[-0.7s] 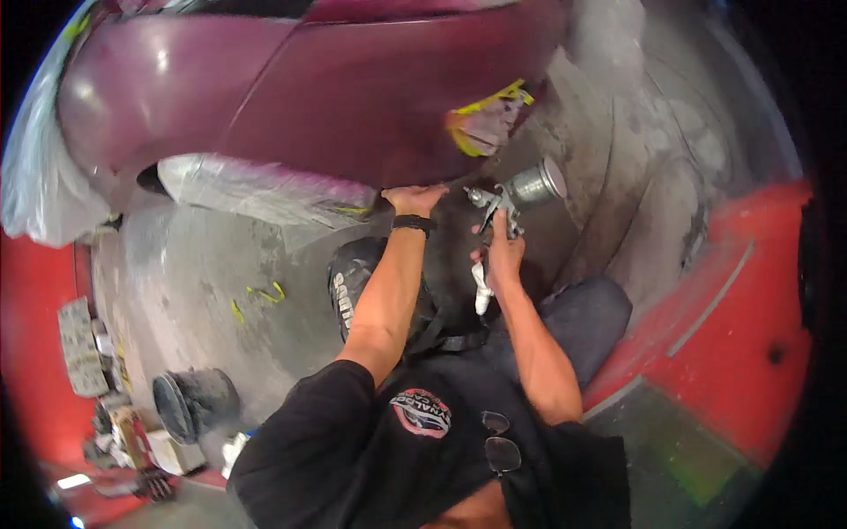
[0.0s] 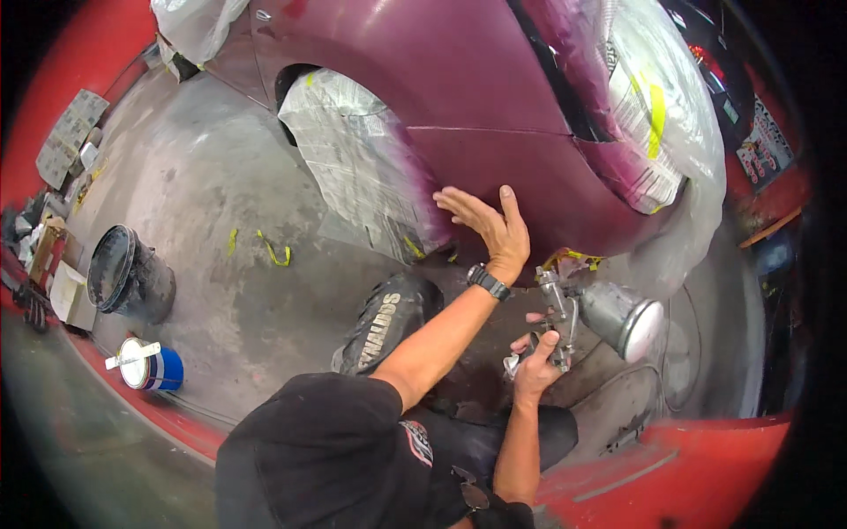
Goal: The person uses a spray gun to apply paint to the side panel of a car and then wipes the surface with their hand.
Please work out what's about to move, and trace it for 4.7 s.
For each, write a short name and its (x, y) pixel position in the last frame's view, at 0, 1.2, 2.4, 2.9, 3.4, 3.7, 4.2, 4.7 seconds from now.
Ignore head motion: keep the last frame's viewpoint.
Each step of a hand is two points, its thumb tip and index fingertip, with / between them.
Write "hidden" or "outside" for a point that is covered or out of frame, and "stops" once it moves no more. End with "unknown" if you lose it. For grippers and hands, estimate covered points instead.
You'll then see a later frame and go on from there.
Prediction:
metal spray gun with paint cup: (585, 317) (601, 322) (640, 342) (650, 342) (664, 354) (670, 364) (680, 394) (579, 442)
left hand: (500, 187)/(445, 191) outside (594, 260)/(636, 240) (544, 231)/(592, 210) (615, 245)/(651, 224) (612, 251)/(647, 233) (539, 369)/(557, 349) (431, 387)/(438, 364)
right hand: (554, 328)/(540, 316) (566, 339)/(552, 327) (599, 346)/(587, 334) (608, 340)/(599, 330) (633, 350)/(614, 342) (642, 359)/(625, 346) (659, 375)/(652, 369) (587, 418)/(576, 417)

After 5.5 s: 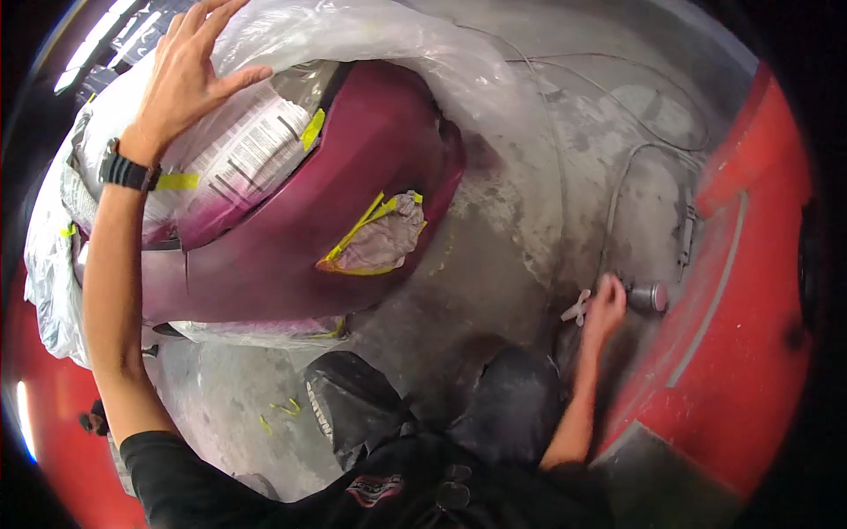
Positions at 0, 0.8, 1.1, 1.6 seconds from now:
metal spray gun with paint cup: (631, 296) (635, 268) stops
translucent plastic masking sheet: (371, 33) (349, 45) (337, 44) (331, 55)
left hand: (256, 60)/outside (243, 95)/(238, 52) (245, 95)/(229, 69) (249, 89)/(246, 74)
right hand: (603, 274)/(613, 271) (430, 84)/(433, 83) (432, 51)/(438, 50) (445, 89)/(441, 75)

